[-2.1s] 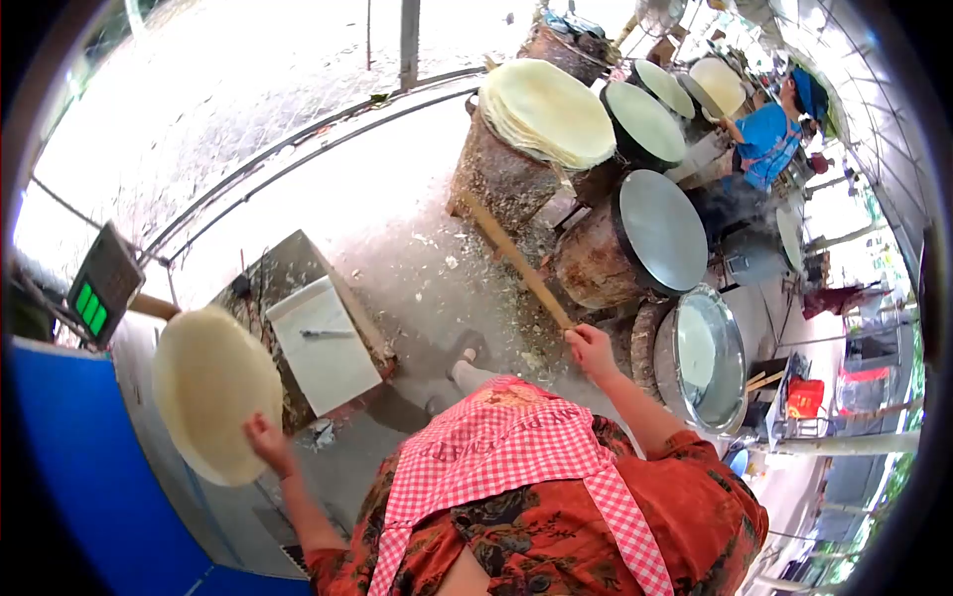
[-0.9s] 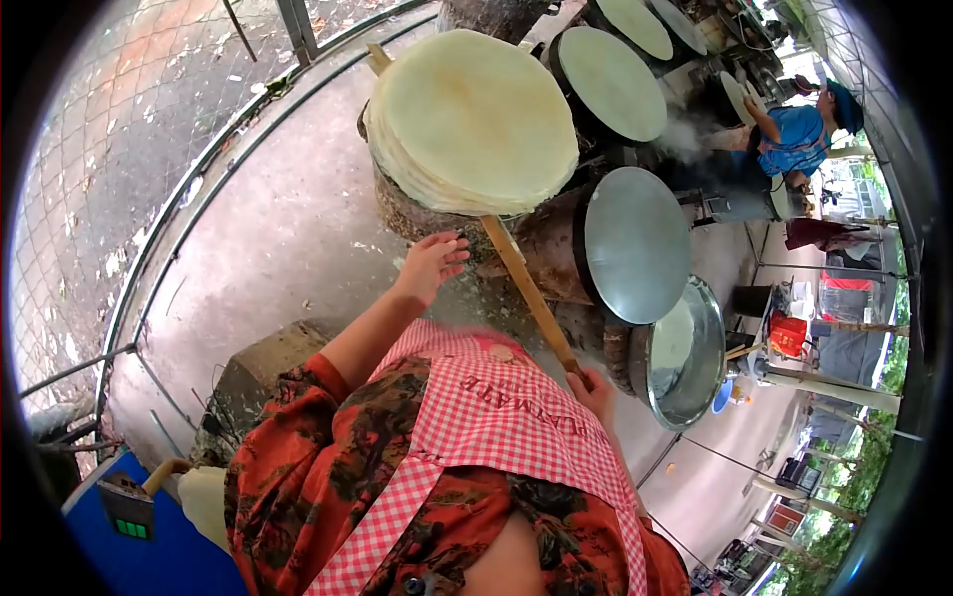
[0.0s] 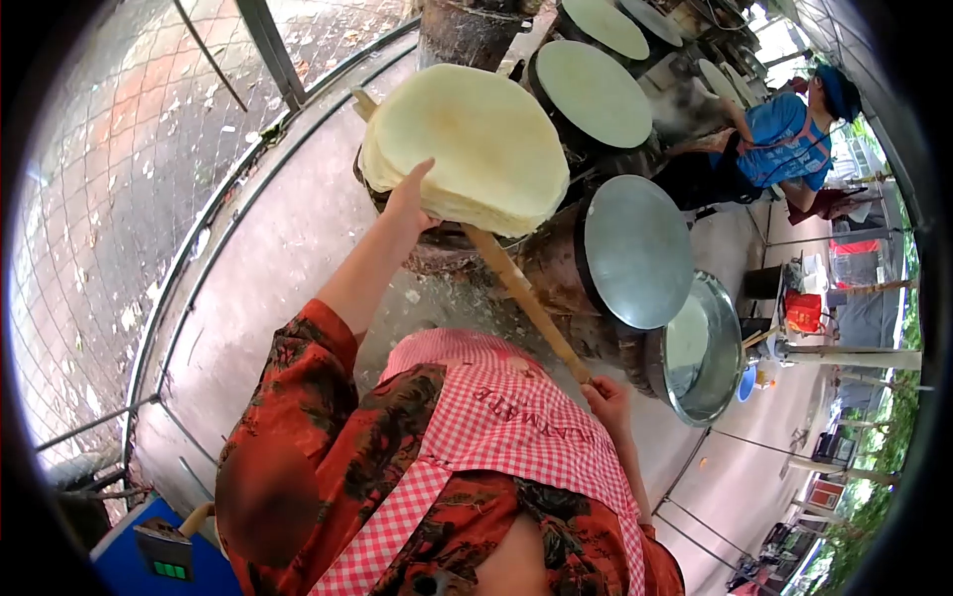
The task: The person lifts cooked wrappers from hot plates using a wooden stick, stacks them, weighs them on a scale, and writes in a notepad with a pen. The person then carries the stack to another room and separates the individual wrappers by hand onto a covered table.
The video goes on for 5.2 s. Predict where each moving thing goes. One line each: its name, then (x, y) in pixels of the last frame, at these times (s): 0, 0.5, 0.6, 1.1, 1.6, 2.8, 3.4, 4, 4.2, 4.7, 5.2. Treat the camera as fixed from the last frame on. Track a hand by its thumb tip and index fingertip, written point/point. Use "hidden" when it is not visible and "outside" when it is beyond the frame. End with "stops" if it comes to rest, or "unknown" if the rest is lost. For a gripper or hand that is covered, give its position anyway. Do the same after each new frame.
long flat wooden stick: (520, 289) (496, 209) (539, 204) (538, 207) hidden (307, 531) (305, 546) (482, 443) (491, 418) (512, 393) (580, 452)
thick stack of round wrappers: (465, 148) (490, 113) (478, 111) (428, 162) (383, 285) (275, 543) (282, 553) (285, 560) stops
left hand: (430, 162)/(428, 171) (479, 76)/(458, 77) (465, 66)/(450, 66) (365, 196)/(360, 181) (345, 441)/(321, 405) outside outside outside (310, 576)/(287, 583) (361, 474)/(355, 468) (435, 414)/(426, 422)
right hand: (584, 387)/(584, 387) (550, 268)/(555, 282) (553, 222)/(554, 236) (541, 212)/(542, 223) (558, 318)/(559, 324) (318, 535)/(325, 526) (330, 544)/(332, 531) (531, 469)/(540, 467) (542, 458)/(547, 455) (562, 442)/(567, 434) (587, 502)/(589, 502)

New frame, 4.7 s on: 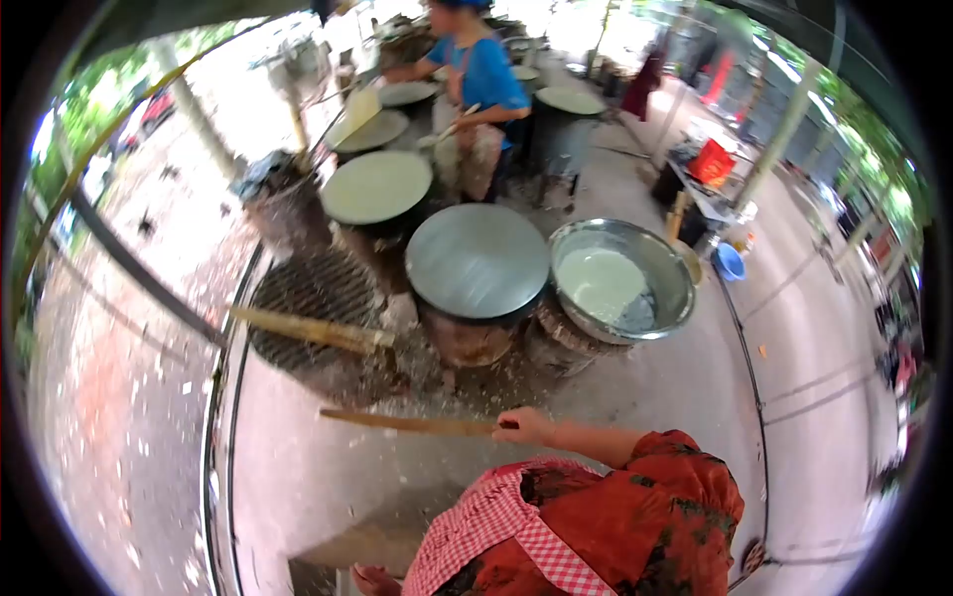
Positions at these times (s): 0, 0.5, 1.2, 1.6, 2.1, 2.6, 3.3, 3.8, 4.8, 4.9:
long flat wooden stick: (417, 425) (558, 439) (687, 475) (716, 457) (769, 398) (770, 315) (729, 211) (691, 149) (625, 99) (613, 92)
left hand: (362, 560)/(361, 560) (387, 481)/(387, 493) (638, 463)/(628, 475) (692, 432)/(684, 440) (750, 339)/(745, 345) (767, 286)/(765, 289) (728, 194)/(727, 197) (699, 154)/(698, 156) (614, 86)/(614, 88) (615, 83)/(616, 85)
right hand: (496, 437)/(503, 429) (606, 474)/(614, 473) (695, 510)/(693, 518) (716, 495)/(713, 505) (774, 423)/(774, 430) (780, 340)/(780, 347) (749, 227)/(750, 231) (709, 163)/(710, 167) (642, 104)/(644, 107) (632, 98)/(633, 101)

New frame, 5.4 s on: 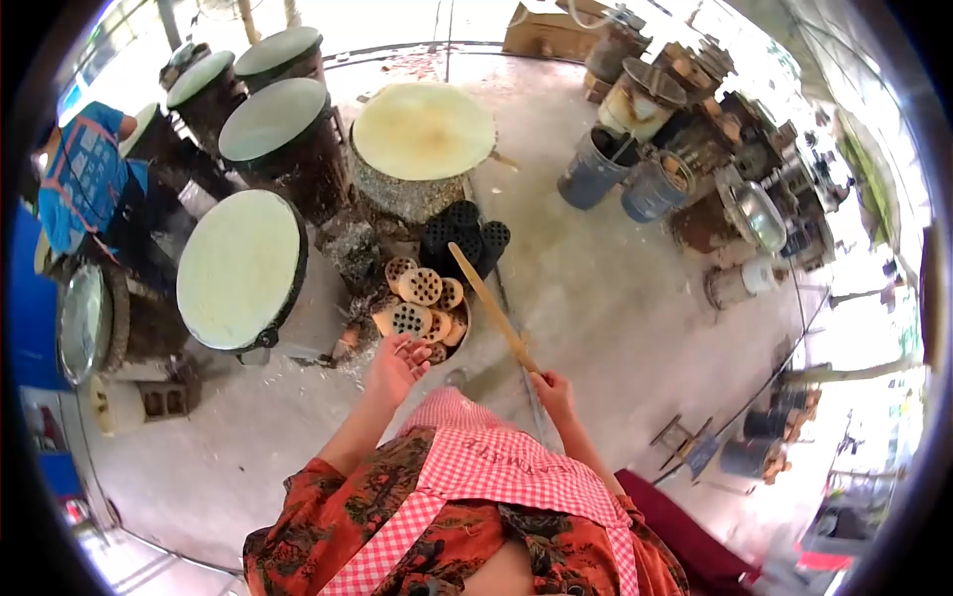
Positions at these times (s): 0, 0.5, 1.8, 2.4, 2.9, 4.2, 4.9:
long flat wooden stick: (494, 311) (487, 211) (496, 190) (480, 136) (518, 140) (232, 510) (137, 548)
thin stack of browned wrappers: (424, 130) (424, 130) (423, 123) (421, 117) (414, 147) (244, 559) (166, 595)
left hand: (392, 334)/(409, 336) (413, 234)/(426, 244) (401, 130)/(400, 144) (416, 100)/(414, 101) (407, 176)/(400, 175) outside outside
right hand: (533, 374)/(536, 382) (547, 257)/(554, 265) (564, 230)/(570, 237) (512, 148)/(519, 157) (519, 141)/(525, 147) (233, 512)/(238, 504) (136, 548)/(139, 544)

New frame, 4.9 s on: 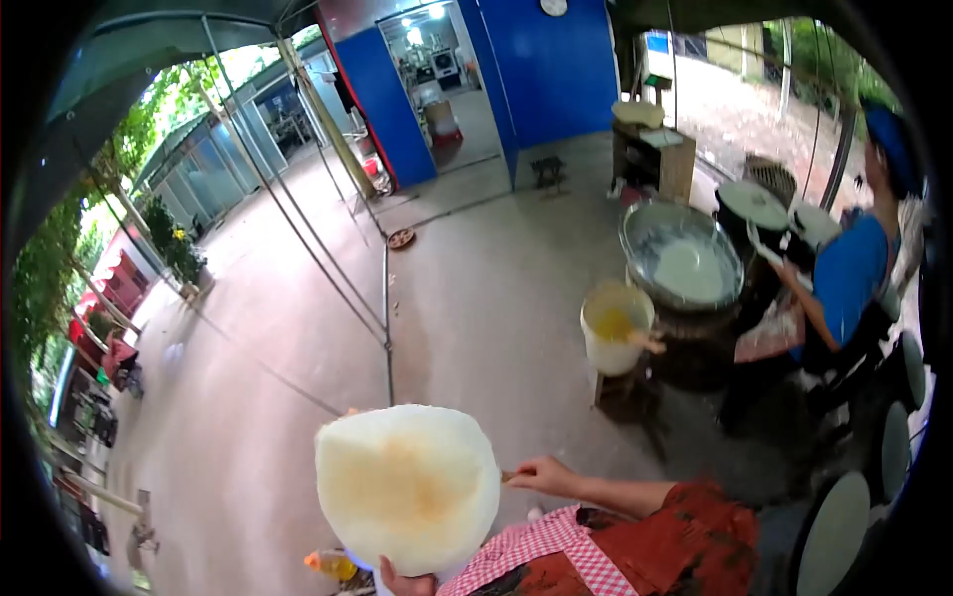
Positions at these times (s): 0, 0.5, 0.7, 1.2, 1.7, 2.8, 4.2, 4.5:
long flat wooden stick: (506, 475) (478, 301) (468, 256) (470, 185) (527, 152) (608, 113) (633, 108) (636, 118)
thin stack of browned wrappers: (407, 486) (413, 308) (412, 261) (437, 195) (508, 157) (613, 118) (637, 115) (639, 115)
left hand: (380, 556)/(396, 538) (370, 330)/(385, 326) (370, 275)/(383, 274) (401, 189)/(413, 191) (477, 144)/(483, 147) (588, 99)/(592, 102) (620, 100)/(622, 102) (618, 92)/(618, 89)
right hand: (510, 480)/(514, 478) (478, 303)/(483, 307) (465, 257)/(470, 262) (467, 184)/(472, 189) (525, 151)/(528, 155) (609, 112)/(608, 114) (628, 106)/(630, 108) (621, 115)/(621, 118)

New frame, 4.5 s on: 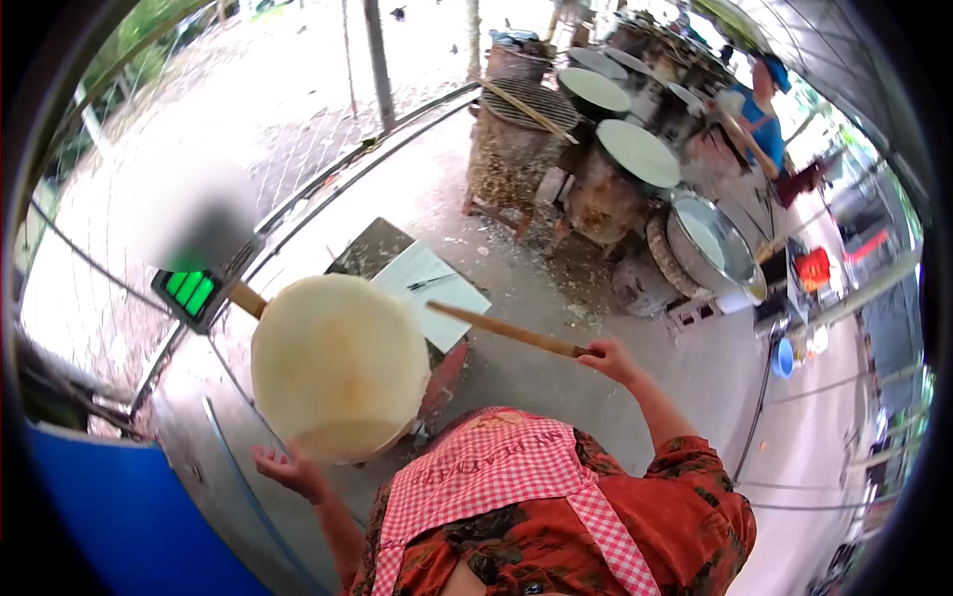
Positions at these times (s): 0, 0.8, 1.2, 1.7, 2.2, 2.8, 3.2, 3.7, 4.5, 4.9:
long flat wooden stick: (514, 332) (594, 360) (513, 299) (412, 304) (402, 315) (470, 287) (645, 349) (736, 417) (795, 395) (792, 361)
left hand: (286, 440)/(263, 441) (512, 407)/(507, 403) (506, 420)/(498, 418) (470, 419)/(462, 418) (457, 436)/(454, 438) (481, 410)/(476, 412) (568, 364)/(553, 374) (702, 384)/(693, 384) (780, 337)/(773, 338) (780, 336)/(773, 337)
right hand: (580, 360)/(588, 358) (618, 405)/(618, 413) (561, 341)/(561, 341) (460, 339)/(457, 338) (450, 357)/(444, 353) (512, 332)/(509, 329) (653, 394)/(652, 400) (722, 451)/(721, 455) (785, 384)/(785, 388) (791, 384)/(792, 388)

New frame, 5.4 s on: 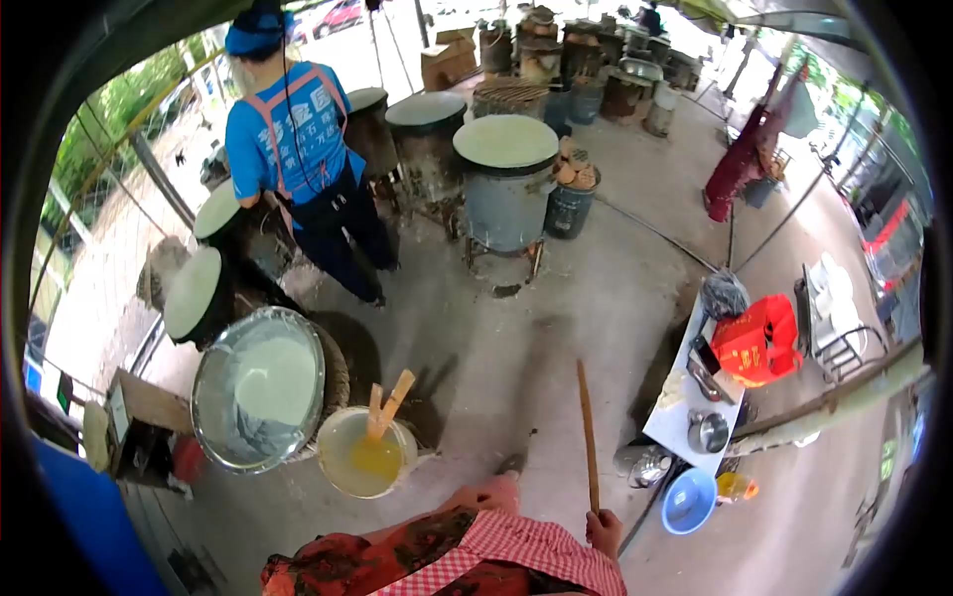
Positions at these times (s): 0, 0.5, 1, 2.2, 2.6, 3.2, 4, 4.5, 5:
long flat wooden stick: (588, 441) (613, 297) (579, 188) (547, 175) (570, 179) (563, 178) (538, 159) (537, 166) (553, 168)
single pale round wrapper: (505, 142) (505, 142) (505, 142) (505, 142) (507, 141) (505, 149) (525, 131) (510, 147) (466, 134)
left hand: (493, 504)/(478, 510) (577, 357)/(560, 371) (588, 283)/(584, 296) (547, 219)/(552, 228) (494, 167)/(496, 174) (472, 146)/(468, 153) (522, 73)/(520, 77) (498, 82)/(496, 83) (492, 52)/(489, 54)
right hand: (590, 514)/(590, 518) (650, 353)/(650, 347) (622, 218)/(618, 209) (584, 189)/(581, 190) (619, 190)/(617, 189) (614, 190)/(613, 189) (576, 172)/(574, 176) (575, 173)/(574, 177) (583, 169)/(584, 174)

